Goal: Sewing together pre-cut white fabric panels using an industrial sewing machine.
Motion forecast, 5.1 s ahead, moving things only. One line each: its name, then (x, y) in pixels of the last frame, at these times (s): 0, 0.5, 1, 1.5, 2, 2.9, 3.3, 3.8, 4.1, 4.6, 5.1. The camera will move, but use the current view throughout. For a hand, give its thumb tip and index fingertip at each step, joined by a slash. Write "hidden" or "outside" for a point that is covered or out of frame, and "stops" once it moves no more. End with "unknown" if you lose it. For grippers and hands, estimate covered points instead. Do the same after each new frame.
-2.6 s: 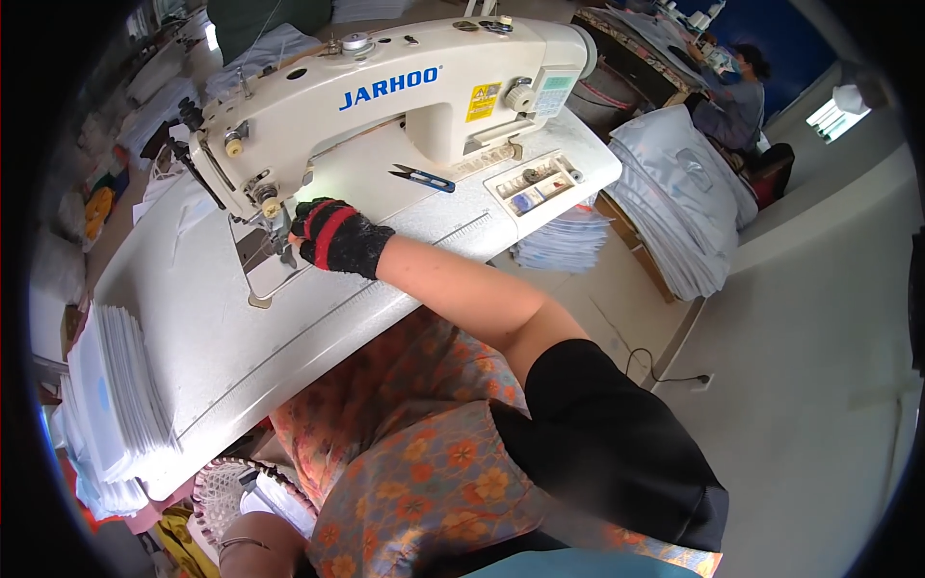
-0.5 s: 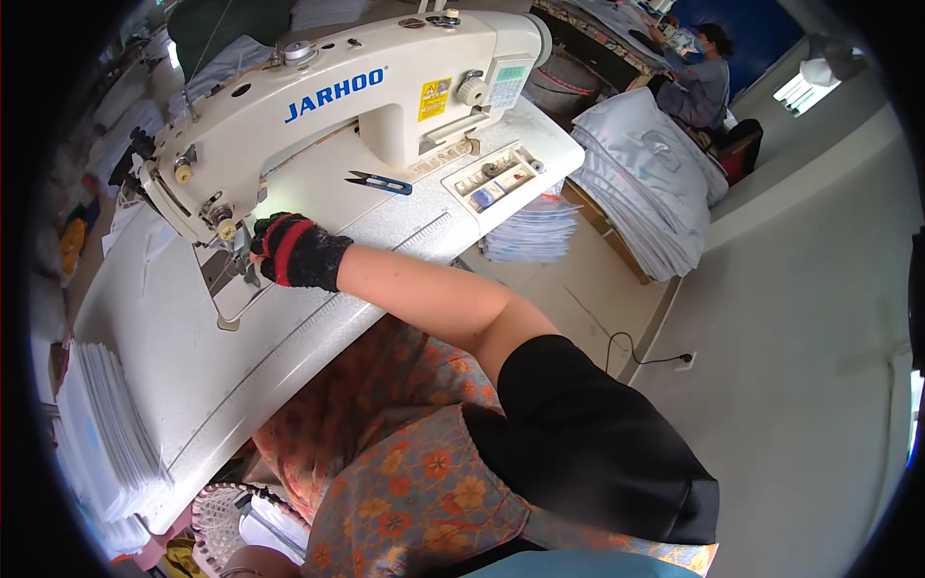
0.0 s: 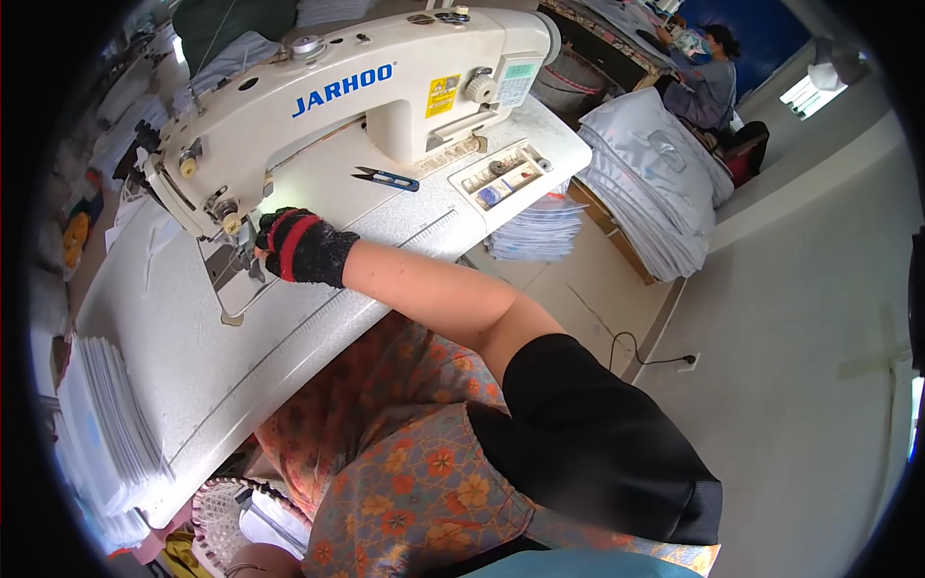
white fabric panel with blue dot: hidden hidden (81, 428) (81, 421) (80, 420) (192, 345) (236, 361) (242, 366) (246, 363) (250, 362) (255, 355)
right hand: (267, 259)/(266, 252) (258, 259)/(262, 253) (289, 238)/(280, 240) (290, 235)/(282, 236) (291, 233)/(283, 234) (290, 251)/(273, 250) (304, 321)/(274, 320) (306, 328)/(275, 322) (303, 321)/(275, 318) (303, 320)/(277, 321) (290, 263)/(264, 262)

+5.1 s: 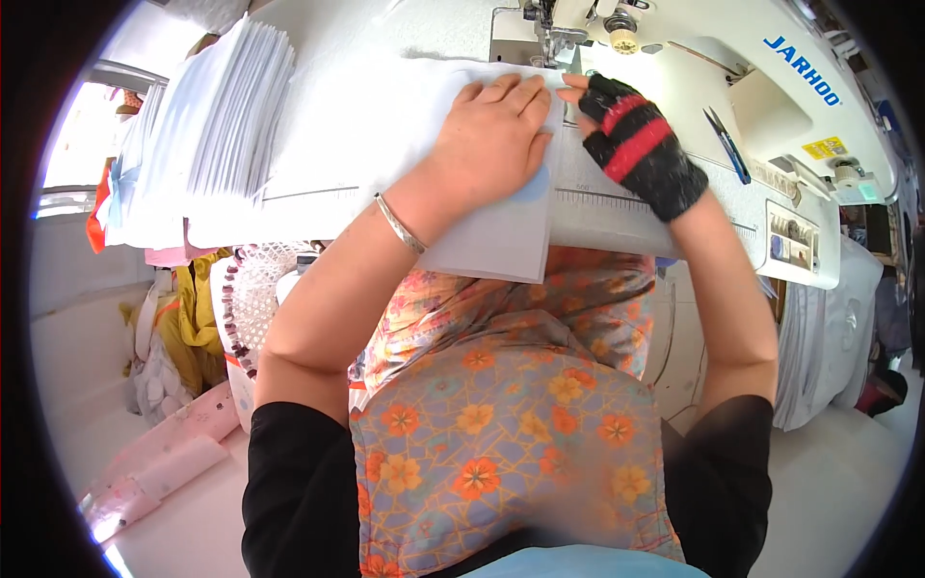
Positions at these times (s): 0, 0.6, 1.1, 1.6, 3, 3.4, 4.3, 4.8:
white fabric panel with blue dot: (471, 166) (475, 147) (472, 111) (467, 45) (441, 40) (464, 136) (456, 87) (454, 58)
left hand: (541, 133)/(545, 94) (544, 108)/(539, 75) (533, 144)/(541, 105) (511, 113)/(536, 96) (514, 86)/(530, 71) (532, 123)/(540, 90) (518, 88)/(536, 70) (520, 78)/(538, 60)

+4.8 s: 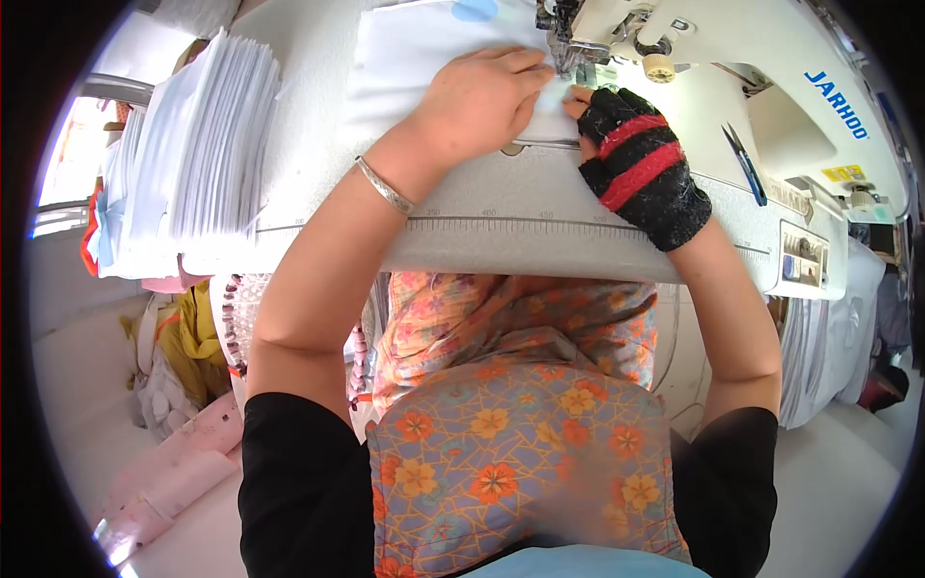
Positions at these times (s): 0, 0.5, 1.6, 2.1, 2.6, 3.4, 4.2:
white fabric panel with blue dot: (455, 69) (444, 73) (515, 149) (507, 88) (484, 48) (459, 68) (452, 27)
left hand: (529, 91)/(547, 71) (531, 94)/(535, 79) (551, 141)/(554, 94) (532, 119)/(548, 94) (524, 100)/(544, 76) (537, 136)/(548, 111) (526, 68)/(522, 34)
right hand: (593, 135)/(569, 108) (610, 126)/(582, 101) (596, 144)/(570, 120) (586, 139)/(568, 106) (579, 144)/(563, 104) (591, 134)/(572, 110) (597, 118)/(582, 100)

